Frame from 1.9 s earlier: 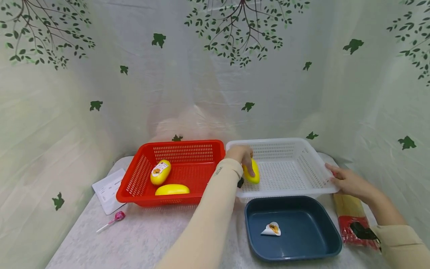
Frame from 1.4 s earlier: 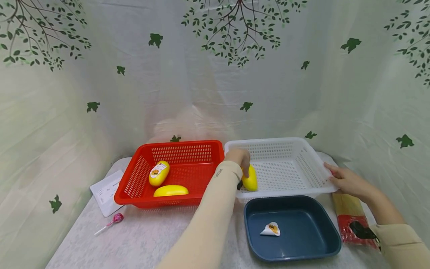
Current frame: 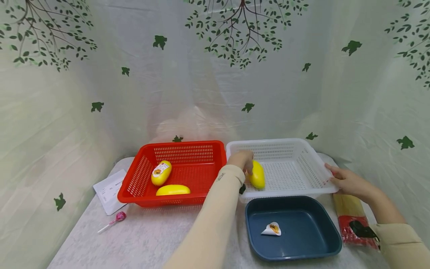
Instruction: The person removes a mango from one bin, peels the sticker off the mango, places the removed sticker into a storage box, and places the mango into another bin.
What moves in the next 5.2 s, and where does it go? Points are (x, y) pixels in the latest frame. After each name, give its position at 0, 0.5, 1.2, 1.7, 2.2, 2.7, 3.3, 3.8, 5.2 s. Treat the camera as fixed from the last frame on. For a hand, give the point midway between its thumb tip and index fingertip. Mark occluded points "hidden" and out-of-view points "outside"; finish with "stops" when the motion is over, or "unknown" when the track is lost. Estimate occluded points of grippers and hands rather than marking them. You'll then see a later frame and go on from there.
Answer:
left hand: (247, 167) (247, 164) (236, 158) (204, 156) (170, 155) (141, 163) (118, 182) (117, 189) (118, 190)
right hand: (321, 173) (321, 173) (314, 168) (287, 157) (257, 155) (231, 157) (200, 155) (172, 156) (147, 174)

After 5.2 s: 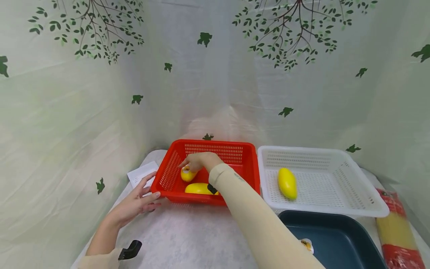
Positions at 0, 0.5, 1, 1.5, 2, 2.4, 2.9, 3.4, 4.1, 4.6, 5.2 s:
yellow mango: (189, 171) (195, 172) (210, 174) (219, 176) (226, 176) (230, 173) (231, 172) (234, 172) (240, 182) (238, 204) (237, 232)
white printed fruit sticker: hidden (193, 169) (207, 173) (220, 176) (223, 176) (226, 172) (228, 170) (231, 169) (238, 178) (237, 201) (235, 228)
right hand: (180, 170) (186, 169) (200, 172) (207, 170) (213, 165) (215, 165) (217, 164) (219, 163) (226, 172) (225, 193) (223, 219)

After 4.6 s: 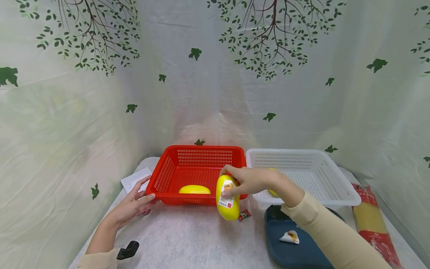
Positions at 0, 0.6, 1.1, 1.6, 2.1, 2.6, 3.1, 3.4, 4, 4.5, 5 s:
yellow mango: (228, 198) (228, 224) (227, 241) (228, 244) (227, 242) stops
white printed fruit sticker: (227, 195) (226, 220) (225, 236) (225, 239) (224, 238) (224, 234) stops
right hand: (216, 189) (215, 213) (214, 229) (214, 232) (213, 231) (213, 227) (215, 225) (218, 224) (226, 226) (232, 235) (235, 243)

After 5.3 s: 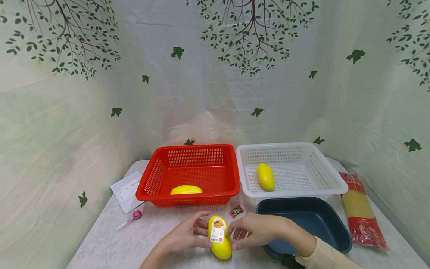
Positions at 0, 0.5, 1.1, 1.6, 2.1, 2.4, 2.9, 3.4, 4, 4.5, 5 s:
yellow mango: (220, 237) (221, 236) (220, 235) (220, 234) (219, 232) (220, 228) (221, 218) stops
white printed fruit sticker: (218, 230) (220, 230) (220, 229) (220, 227) (220, 227) (219, 223) (220, 214) (222, 214) stops
left hand: (206, 227) (210, 228) (212, 227) (212, 227) (211, 226) (211, 220) (212, 211) (214, 210) stops
right hand: (225, 243) (225, 242) (225, 242) (224, 241) (223, 240) (223, 234) (220, 211) (219, 204) stops

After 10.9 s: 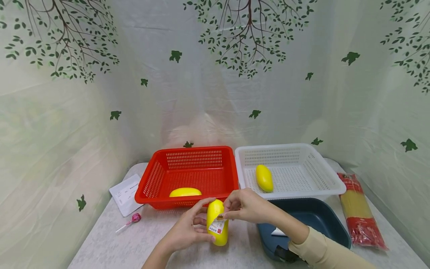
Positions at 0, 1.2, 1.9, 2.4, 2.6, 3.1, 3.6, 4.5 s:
yellow mango: (218, 223) (217, 223) (217, 223) (218, 223) (218, 222) (219, 221) (221, 221) (227, 222)
white printed fruit sticker: (217, 225) (218, 225) (219, 224) (222, 218) (227, 214) (250, 210) (279, 214) (306, 232)
right hand: (218, 216) (219, 216) (220, 217) (221, 212) (227, 208) (248, 204) (274, 208) (298, 224)

